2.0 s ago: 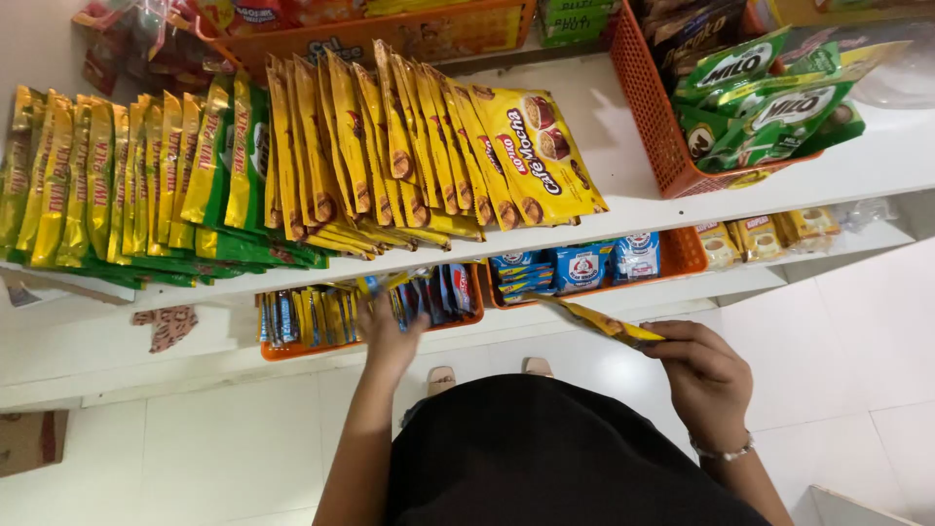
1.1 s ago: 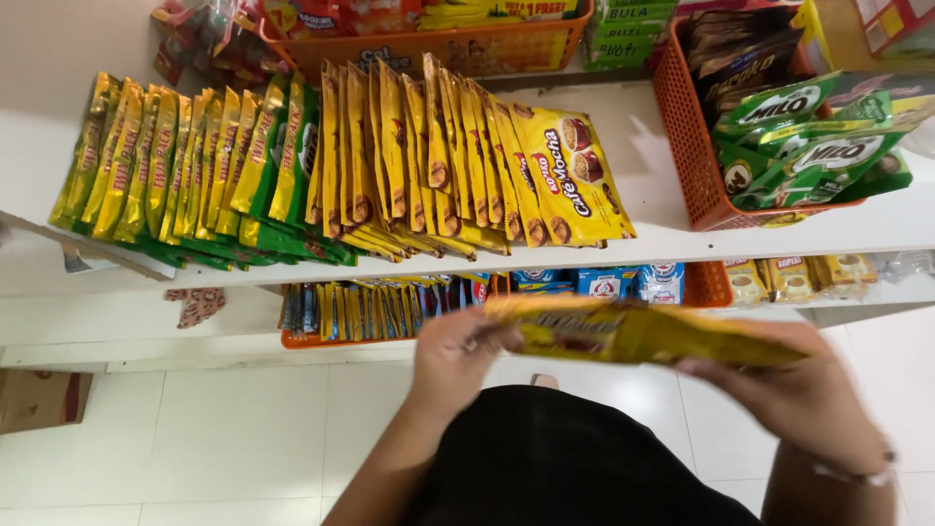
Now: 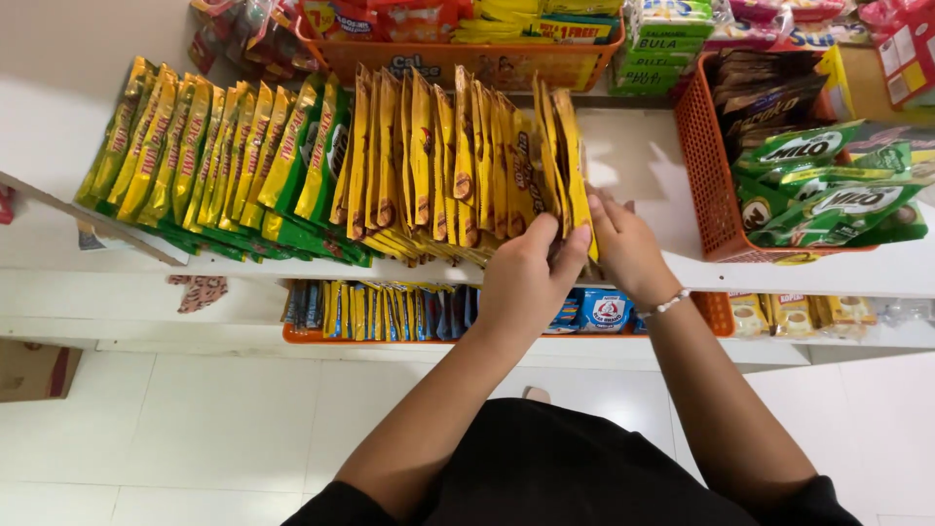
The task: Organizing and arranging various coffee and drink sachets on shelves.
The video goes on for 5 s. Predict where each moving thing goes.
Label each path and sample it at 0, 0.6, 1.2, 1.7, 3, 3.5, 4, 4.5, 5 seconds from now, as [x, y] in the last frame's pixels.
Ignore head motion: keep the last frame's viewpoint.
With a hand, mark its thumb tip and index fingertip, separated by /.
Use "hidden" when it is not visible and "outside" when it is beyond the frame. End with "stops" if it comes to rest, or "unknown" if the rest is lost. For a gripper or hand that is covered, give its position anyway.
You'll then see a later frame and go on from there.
yellow Cafe Mocha sachet: [576, 168] [585, 187] [599, 187] [599, 187] [599, 187] hidden hidden hidden hidden
yellow Cafe Mocha sachet: hidden hidden hidden hidden [499, 385] [614, 179] [622, 186] [622, 186] hidden
yellow Cafe Mocha sachet: hidden hidden hidden [313, 293] [371, 408] [410, 383] [444, 379] [615, 303] [621, 172]
left hand: [583, 230]/[562, 244] [498, 366]/[486, 348] [303, 264]/[294, 264] [293, 294]/[291, 288] [319, 400]/[330, 387] [345, 391]/[353, 371] [381, 389]/[392, 374] [544, 367]/[534, 348] [643, 286]/[623, 314]
right hand: [595, 201]/[581, 188] [609, 188]/[612, 168] [636, 228]/[640, 193] [634, 260]/[639, 222] [557, 392]/[534, 362] [627, 244]/[612, 188] [616, 285]/[637, 204] [675, 258]/[675, 220] [619, 183]/[629, 150]

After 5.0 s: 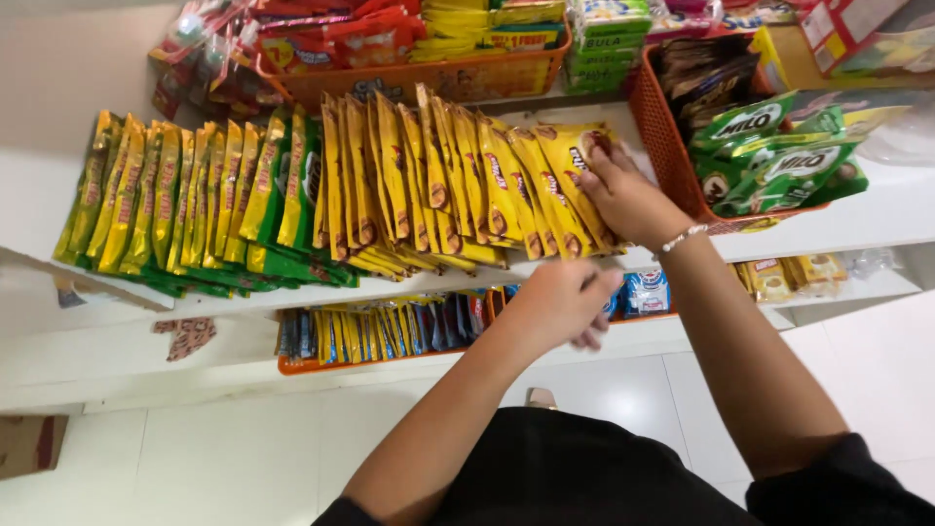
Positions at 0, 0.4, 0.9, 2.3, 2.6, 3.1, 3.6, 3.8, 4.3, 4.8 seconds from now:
yellow Cafe Mocha sachet: [581, 172] [587, 174] [594, 178] [601, 184] [601, 184] hidden hidden hidden hidden hidden
yellow Cafe Mocha sachet: hidden hidden hidden [583, 344] [723, 283] [546, 134] [577, 159] [578, 159] [596, 179] [603, 173]
yellow sachet with blue stripe: hidden hidden hidden hidden hidden hidden [501, 325] [492, 328] [537, 355] [497, 312]
left hand: [617, 277]/[603, 307] [373, 319]/[375, 324] [304, 291]/[294, 283] [577, 436]/[579, 437] [517, 340]/[522, 336] [505, 276]/[509, 277] [459, 363]/[454, 372] [461, 366]/[451, 380] [500, 360]/[506, 373] [510, 344]/[514, 354]
right hand: [582, 183]/[587, 152] [590, 175]/[604, 153] [602, 181]/[617, 158] [608, 360]/[591, 342] [752, 273]/[739, 267] [571, 150]/[579, 155] [566, 152]/[593, 118] [573, 166]/[597, 133] [610, 172]/[624, 146] [611, 205]/[614, 174]

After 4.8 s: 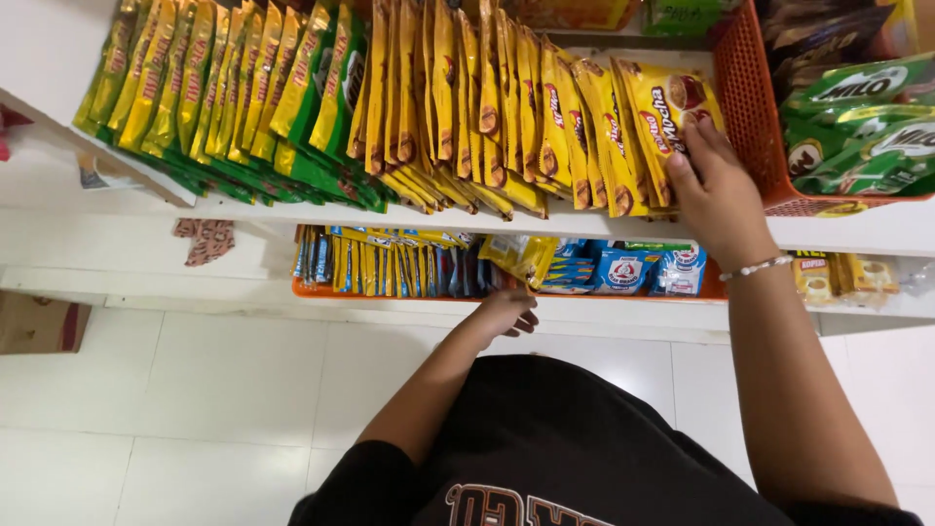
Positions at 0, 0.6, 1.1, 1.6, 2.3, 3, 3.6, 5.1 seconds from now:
yellow Cafe Mocha sachet: [672, 124] [667, 113] [661, 102] [649, 102] [638, 119] [674, 136] stops
green Milo sachet: [650, 244] [650, 244] [650, 244] hidden hidden hidden [732, 305] [341, 374]
bunch of yellow Cafe Mocha sachets: [489, 110] [480, 101] [479, 101] [507, 93] [491, 110] stops
left hand: [531, 297]/[533, 307] [621, 145]/[589, 138] [626, 122]/[601, 98] [604, 148]/[600, 105] [614, 252]/[621, 225] [591, 308]/[601, 289] [569, 333]/[571, 319] [420, 419]/[371, 366]
right hand: [676, 158]/[687, 124] [652, 145]/[683, 116] [673, 132]/[673, 118] [664, 126]/[631, 97] [637, 156]/[648, 115] [639, 243]/[643, 243] [776, 327]/[767, 315] [404, 413]/[342, 417]

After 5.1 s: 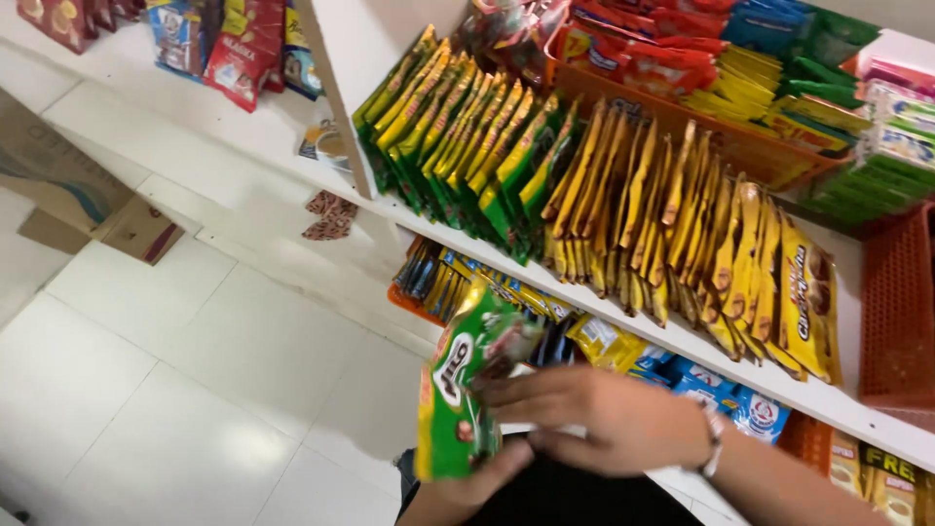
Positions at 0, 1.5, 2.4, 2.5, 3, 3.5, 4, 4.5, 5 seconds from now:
yellow sachet with blue stripe: [605, 345] [605, 345] [605, 345] [605, 345] [605, 345] [622, 369] outside [849, 280] [871, 278]
green Milo sachet: [467, 380] [606, 169] [566, 173] [579, 150] stops
bunch of yellow Cafe Mocha sachets: [665, 219] [690, 240] [690, 219] stops
left hand: [517, 452]/[486, 384] [595, 226]/[585, 188] [556, 244]/[547, 204] [551, 227]/[536, 188] [579, 343]/[584, 348] [613, 362]/[606, 361] [681, 440]/[672, 444] [784, 231]/[736, 215] [791, 235]/[745, 207]
right hand: [545, 443]/[493, 421] [621, 221]/[614, 201] [761, 210]/[740, 173] [878, 237]/[862, 204] [816, 444]/[796, 427] [649, 467]/[644, 469] outside [832, 358]/[856, 302] [800, 318]/[844, 296]

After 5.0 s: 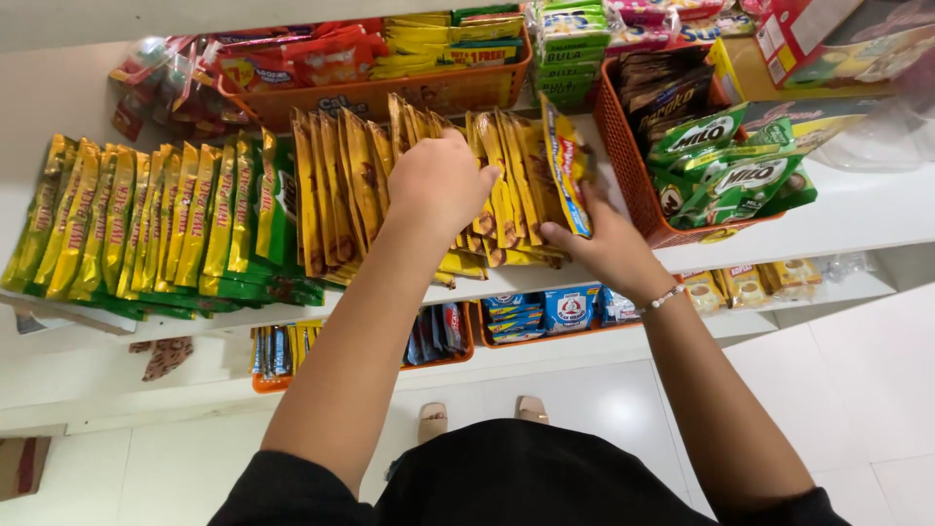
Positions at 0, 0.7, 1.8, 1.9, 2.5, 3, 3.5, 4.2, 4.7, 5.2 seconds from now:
yellow sachet with blue stripe: [567, 164] [555, 177] [546, 171] [543, 170] [520, 173] [542, 187] [544, 179] [542, 195] stops
yellow sachet with blue stripe: hidden hidden hidden hidden hidden hidden hidden [364, 328] [424, 384] [703, 229]
bunch of yellow Cafe Mocha sachets: [424, 187] [427, 187] [430, 185] [427, 186] [405, 188] [409, 187] [417, 188] stops
left hand: [493, 164]/[452, 158] [432, 155]/[394, 140] [387, 203]/[387, 199] [390, 196]/[390, 190] [546, 251]/[474, 163] [501, 271]/[485, 218] [383, 324]/[375, 330] [334, 311]/[333, 300] [449, 414]/[447, 422] [481, 455]/[504, 445]
right hand: [541, 226]/[574, 181] [553, 218]/[538, 201] [557, 166]/[535, 140] [555, 169]/[536, 141] [539, 175]/[538, 148] [566, 159]/[545, 149] [573, 176]/[565, 158] [599, 293]/[583, 282] [443, 461]/[413, 361] [675, 309]/[670, 264]

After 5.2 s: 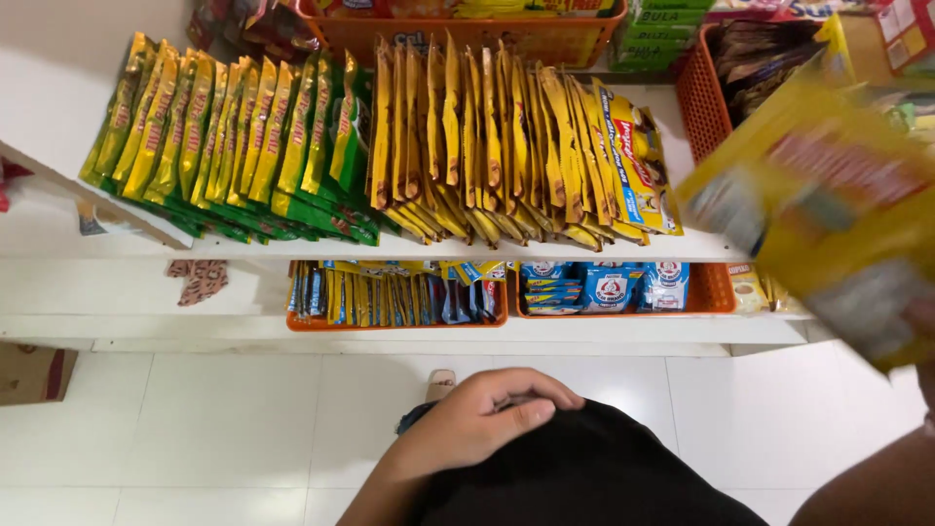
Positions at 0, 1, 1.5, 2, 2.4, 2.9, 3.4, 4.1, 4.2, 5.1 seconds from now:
yellow sachet with blue stripe: [818, 212] [650, 146] stops
yellow sachet with blue stripe: hidden hidden hidden hidden [465, 317] [554, 367] [694, 140] [676, 156] stops
left hand: [549, 410]/[570, 405] [444, 298]/[439, 286] [470, 252]/[467, 240] [418, 239]/[415, 230] [425, 330]/[426, 325] [465, 342]/[475, 333] [480, 330]/[491, 332] [471, 322]/[474, 316] [489, 305]/[481, 290] [469, 276]/[479, 259]
right hand: [758, 297]/[761, 250] [653, 159]/[662, 131] [679, 233]/[680, 195] [696, 293]/[687, 280] [530, 379]/[523, 319] [591, 392]/[562, 357] [731, 218]/[722, 152] [704, 196]/[723, 134] [694, 158]/[714, 114] [534, 335]/[521, 319]

